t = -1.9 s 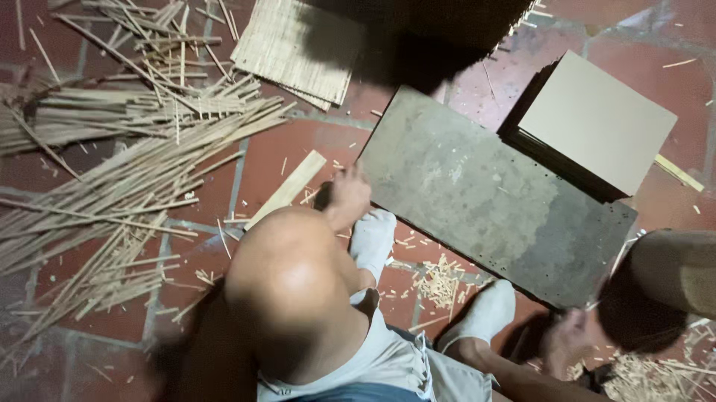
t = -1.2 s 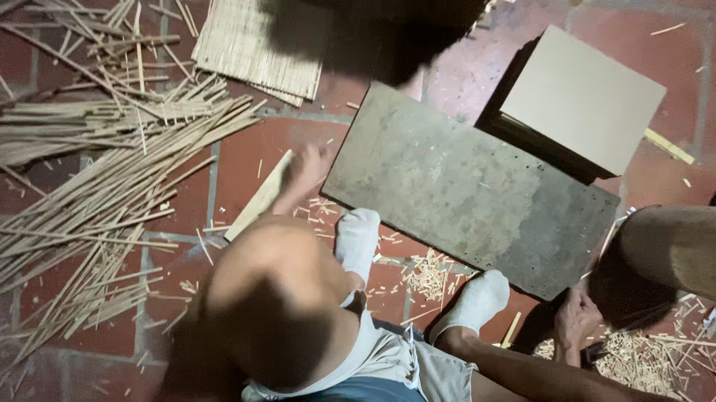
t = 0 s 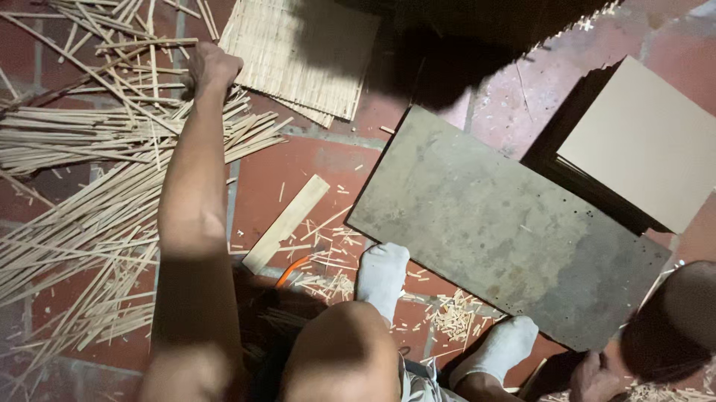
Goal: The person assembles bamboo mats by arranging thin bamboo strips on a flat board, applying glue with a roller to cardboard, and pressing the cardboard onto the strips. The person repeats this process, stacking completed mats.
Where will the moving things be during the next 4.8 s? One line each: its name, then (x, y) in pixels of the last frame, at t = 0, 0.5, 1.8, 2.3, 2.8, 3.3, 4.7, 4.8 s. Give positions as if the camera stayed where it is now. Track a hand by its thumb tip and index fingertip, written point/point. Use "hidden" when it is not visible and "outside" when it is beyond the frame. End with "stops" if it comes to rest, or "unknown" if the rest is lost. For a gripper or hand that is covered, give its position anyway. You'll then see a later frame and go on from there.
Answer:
woven bamboo mat: (300, 54) (302, 50) (447, 236) (446, 251) (442, 250) (433, 245) (429, 249) (428, 249)
left hand: (241, 63)/(226, 62) (260, 53)/(236, 49) (349, 216)/(370, 217) (471, 191)/(481, 184) (466, 200)/(480, 197) (455, 185)/(457, 183) (428, 188)/(466, 192) (427, 198)/(459, 195)
right hand: (586, 337)/(596, 332) (458, 160)/(458, 149) (518, 237)/(512, 219) (512, 236)/(507, 214) (512, 230)/(510, 214) (517, 229)/(514, 220) (505, 225)/(507, 211) (511, 225)/(512, 213)

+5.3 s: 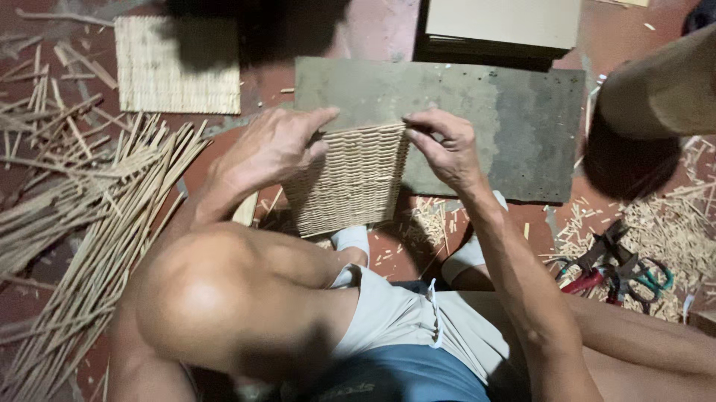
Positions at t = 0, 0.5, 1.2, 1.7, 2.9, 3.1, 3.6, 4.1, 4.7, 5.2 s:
woven bamboo mat: (347, 179) (303, 121) (348, 145) (351, 164) (371, 152) (371, 165) (194, 91) (190, 69) (173, 67) (173, 67)
stack of cardboard sheets: (501, 17) (501, 17) (501, 17) (501, 17) (501, 17) (501, 17) (501, 17) (501, 17) (501, 17) outside
left hand: (323, 148)/(338, 113) (231, 132)/(236, 125) (293, 186)/(293, 171) (308, 194)/(308, 180) (310, 188)/(318, 170) (304, 194)/(312, 180) (160, 125)/(158, 114) (150, 92)/(139, 81) (324, 48)/(317, 36) outside
right hand: (407, 131)/(406, 118) (416, 116)/(418, 95) (440, 121)/(467, 82) (406, 138)/(414, 126) (450, 145)/(450, 150) (437, 150)/(440, 158) (443, 137)/(442, 140) (443, 142)/(447, 147) (566, 48)/(564, 50) outside/(563, 8)

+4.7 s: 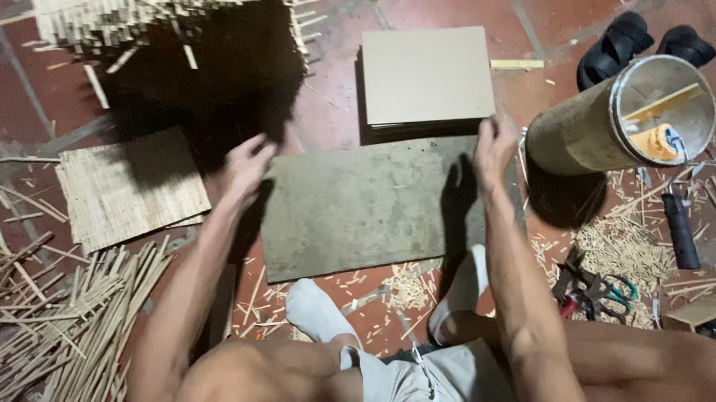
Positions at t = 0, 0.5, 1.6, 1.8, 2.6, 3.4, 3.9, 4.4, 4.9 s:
stack of cardboard sheets: (427, 76) (426, 77) (367, 88) (212, 6) outside outside outside outside outside
left hand: (276, 145)/(268, 133) (386, 36)/(400, 57) (189, 1)/(222, 44) outside outside outside outside outside outside
right hand: (489, 118)/(488, 118) (482, 52)/(478, 78) (482, 69)/(468, 82) outside outside outside outside outside outside

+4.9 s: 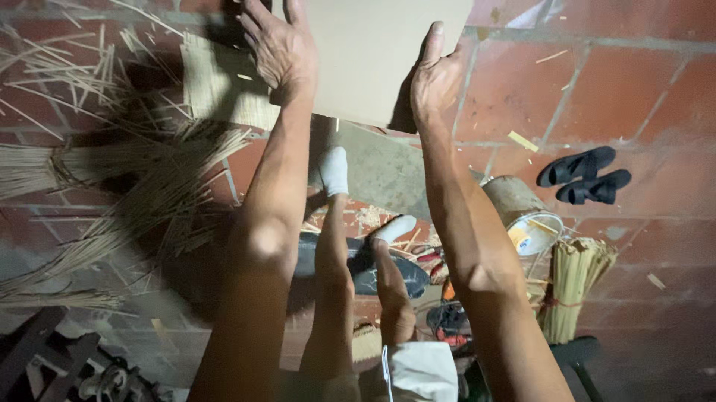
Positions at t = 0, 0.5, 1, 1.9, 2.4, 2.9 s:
stack of cardboard sheets: (367, 47) (371, 47) (366, 32) (361, 37) (370, 35) (378, 33)
left hand: outside outside (377, 29)/outside (380, 30)/outside unknown
right hand: outside/(462, 2) (370, 6)/outside (359, 1)/outside (365, 24)/outside unknown

